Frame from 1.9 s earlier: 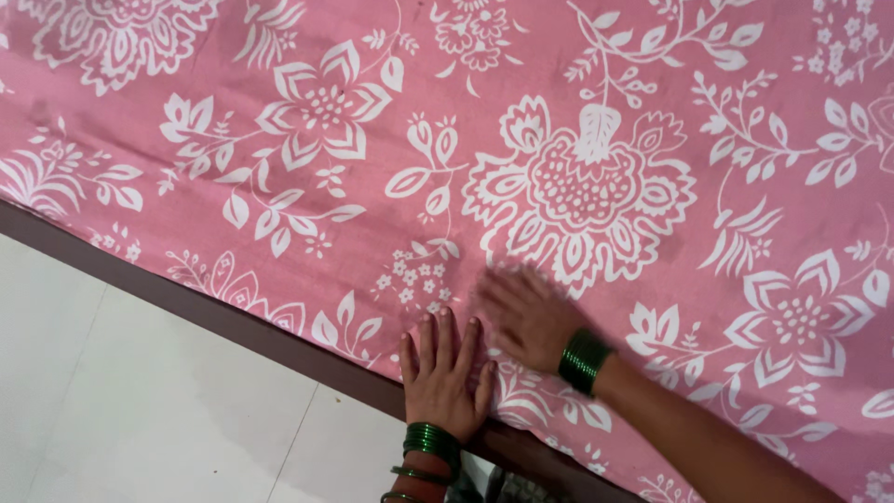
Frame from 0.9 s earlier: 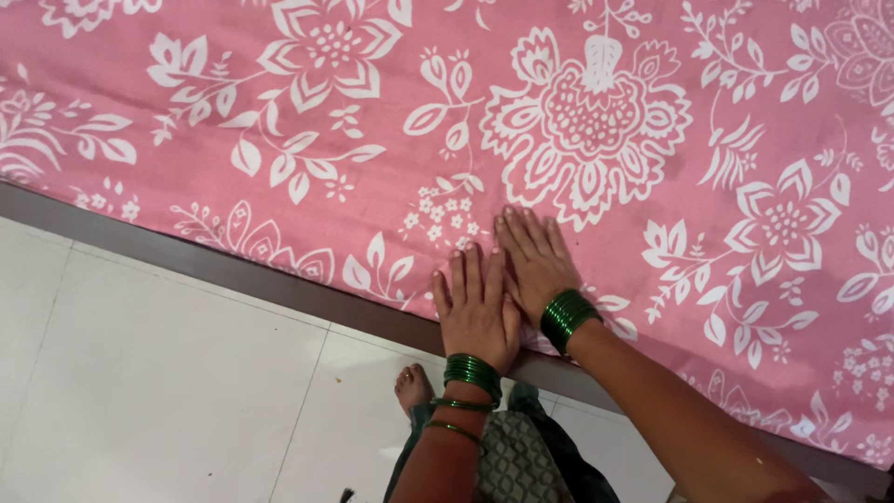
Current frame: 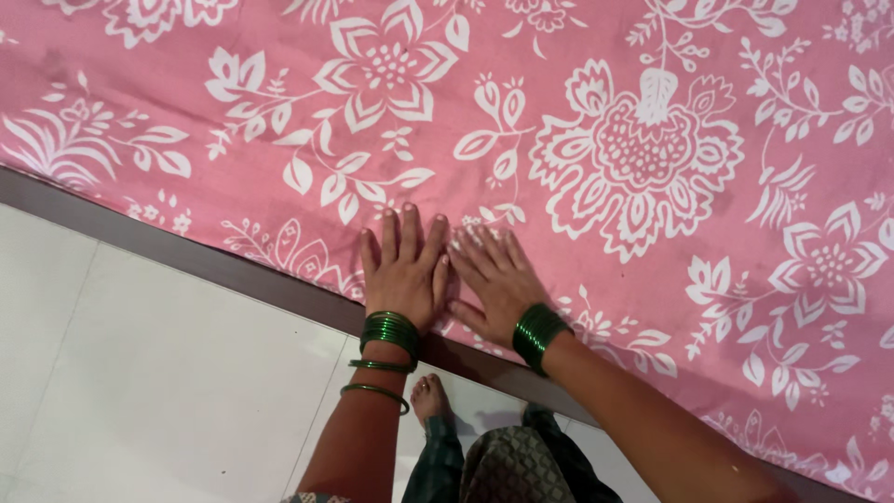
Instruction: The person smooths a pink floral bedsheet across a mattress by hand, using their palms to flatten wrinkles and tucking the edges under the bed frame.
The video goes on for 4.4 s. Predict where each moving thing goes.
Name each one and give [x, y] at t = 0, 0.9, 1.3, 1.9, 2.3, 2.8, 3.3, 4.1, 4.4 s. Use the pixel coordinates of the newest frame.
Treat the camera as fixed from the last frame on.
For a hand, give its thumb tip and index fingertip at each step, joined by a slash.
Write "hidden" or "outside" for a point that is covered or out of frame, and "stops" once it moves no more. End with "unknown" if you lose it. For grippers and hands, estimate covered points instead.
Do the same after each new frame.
pink floral bedsheet: [489, 161] [468, 176] [482, 185] [561, 140] [558, 112] [535, 133] [484, 161] [608, 188] [615, 175]
left hand: [446, 259]/[438, 214] [423, 267]/[416, 221] [436, 271]/[428, 228] [475, 250]/[473, 205] [481, 229]/[476, 185] [463, 243]/[458, 202] [423, 315]/[448, 249] [541, 312]/[541, 310] [535, 303]/[536, 302]
right hand: [451, 306]/[454, 243] [446, 330]/[431, 257] [450, 312]/[436, 256] [489, 293]/[470, 239] [490, 279]/[473, 222] [473, 299]/[462, 238] [478, 340]/[471, 267] [584, 334]/[584, 333] [600, 340]/[597, 326]

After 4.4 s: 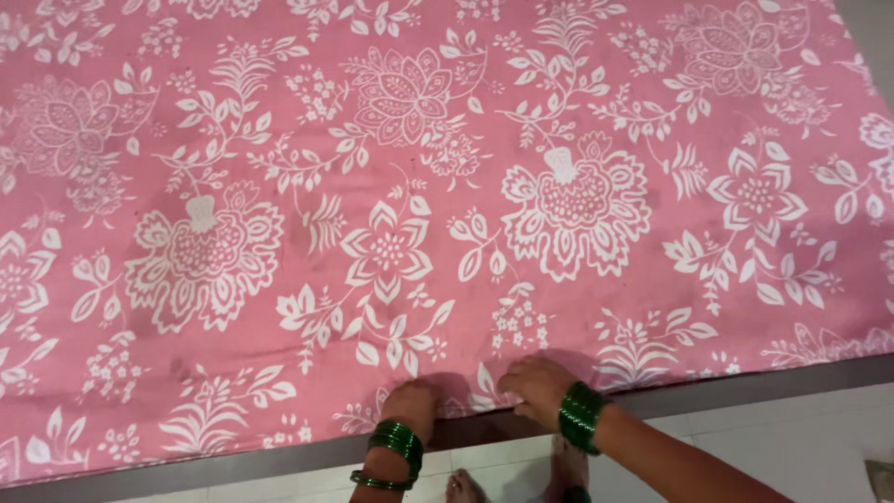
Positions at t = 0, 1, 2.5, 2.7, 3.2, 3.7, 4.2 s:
pink floral bedsheet: [412, 203] [500, 277] [477, 221] [450, 227] [432, 257] [421, 253] [405, 252]
left hand: [427, 403]/[432, 401] [527, 393]/[519, 388] [509, 388]/[506, 367] [476, 410]/[466, 384] [444, 407]/[444, 386] [446, 403]/[448, 397] [391, 407]/[395, 396]
right hand: [524, 409]/[508, 390] [572, 386]/[571, 382] [554, 392]/[545, 382] [536, 396]/[535, 389] [488, 408]/[487, 396] [490, 398]/[490, 394] [443, 406]/[436, 404]

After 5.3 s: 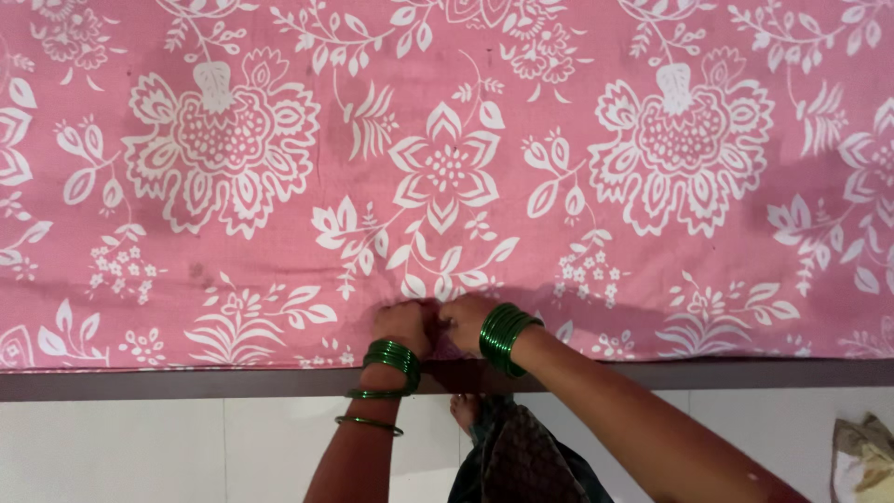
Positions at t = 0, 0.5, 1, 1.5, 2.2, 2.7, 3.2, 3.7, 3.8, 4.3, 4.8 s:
pink floral bedsheet: [447, 168] [438, 168] [409, 176] [405, 179] [388, 182] [374, 178] [368, 189] [370, 188] [364, 190] [361, 186] [349, 192]
left hand: [430, 330]/[431, 321] [433, 335]/[430, 331] [412, 341]/[415, 322] [361, 358]/[363, 329] [319, 362]/[323, 314] [280, 360]/[286, 332] [276, 332]/[291, 312] [281, 326]/[289, 320] [278, 327]/[287, 319] [291, 318]/[301, 313] [285, 321]/[293, 310]
right hand: [452, 333]/[446, 327] [441, 359]/[447, 311] [448, 335]/[452, 300] [421, 366]/[410, 356] [355, 354]/[341, 343] [354, 370]/[339, 354] [329, 374]/[329, 361] [316, 383]/[320, 362] [298, 402]/[313, 365] [308, 361]/[303, 349] [290, 364]/[287, 351]

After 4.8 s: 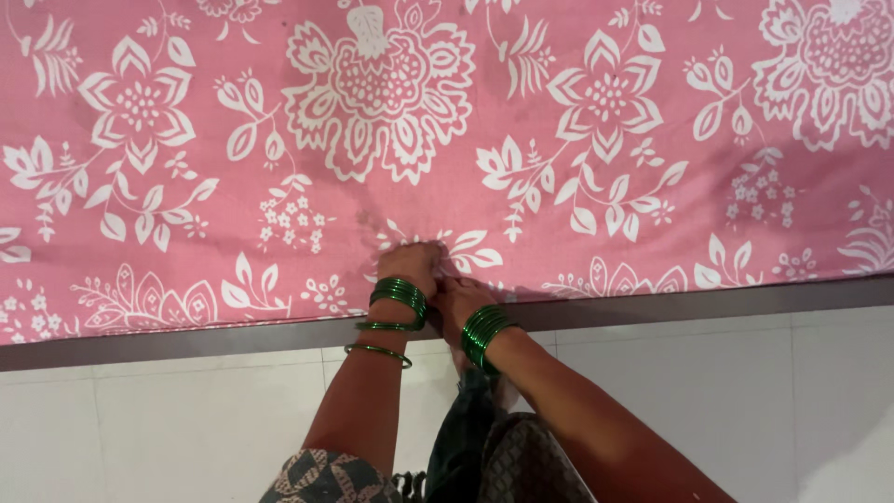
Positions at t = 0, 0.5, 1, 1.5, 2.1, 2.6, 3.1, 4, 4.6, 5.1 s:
pink floral bedsheet: [489, 140] [484, 154] [428, 155] [371, 164] [369, 154] [367, 155] [366, 161] [344, 165] [353, 151] [366, 144]
left hand: [428, 275]/[434, 264] [431, 263]/[434, 262] [402, 290]/[412, 279] [320, 313]/[317, 294] [331, 310]/[331, 298] [304, 300]/[304, 291] [308, 291]/[307, 277] [311, 288]/[322, 284] [312, 280]/[321, 282] [308, 281]/[316, 284]
right hand: [437, 316]/[430, 306] [456, 318]/[433, 299] [457, 327]/[446, 300] [381, 303]/[387, 292] [380, 308]/[387, 306] [311, 322]/[340, 308] [314, 350]/[342, 312] [342, 314]/[352, 308] [348, 329]/[329, 317] [334, 322]/[323, 316]

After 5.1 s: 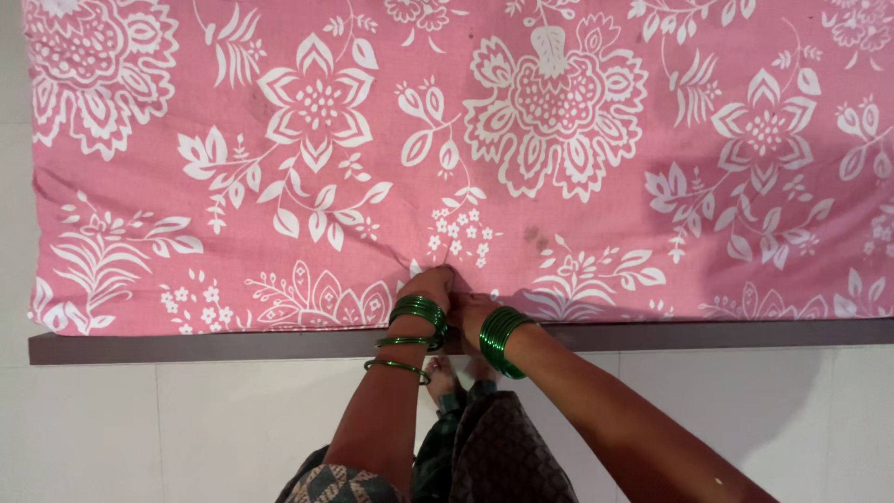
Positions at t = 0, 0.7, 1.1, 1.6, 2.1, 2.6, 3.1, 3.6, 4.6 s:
pink floral bedsheet: [503, 154] [508, 150] [505, 158] [455, 159] [446, 151] [435, 153] [438, 147] [448, 138] [354, 159]
left hand: [443, 283]/[446, 286] [442, 288]/[443, 290] [451, 300]/[455, 302] [350, 322]/[348, 276] [343, 310]/[343, 308] [305, 309]/[315, 302] [311, 305]/[322, 293] [304, 311]/[315, 307] [192, 311]/[190, 302]
right hand: [450, 323]/[437, 317] [461, 345]/[441, 329] [464, 335]/[457, 327] [426, 298]/[426, 287] [412, 316]/[417, 311] [379, 343]/[364, 319] [388, 336]/[372, 318] [376, 339]/[364, 323] [279, 309]/[259, 289]

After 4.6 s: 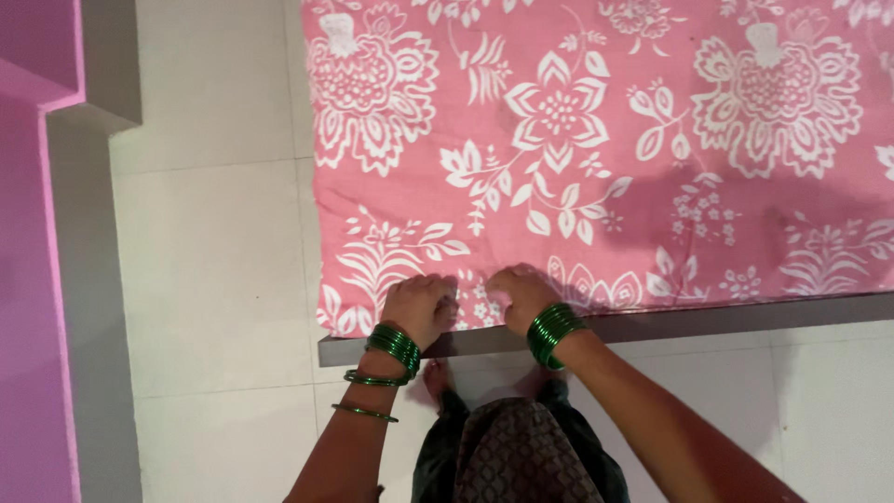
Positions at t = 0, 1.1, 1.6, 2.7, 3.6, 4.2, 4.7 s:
pink floral bedsheet: [608, 154] [565, 152] [567, 154] [554, 142] [543, 123] [509, 120] [494, 125]
left hand: [451, 310]/[448, 301] [372, 288]/[321, 282] [378, 293]/[348, 299] [354, 283]/[340, 278] [370, 292]/[338, 279] [386, 299]/[384, 313] [338, 263]/[337, 267]
right hand: [514, 305]/[492, 288] [451, 348]/[423, 325] [414, 360]/[393, 324] [387, 353]/[371, 328] [395, 366]/[374, 347] [361, 260]/[367, 256] [370, 265]/[378, 265]

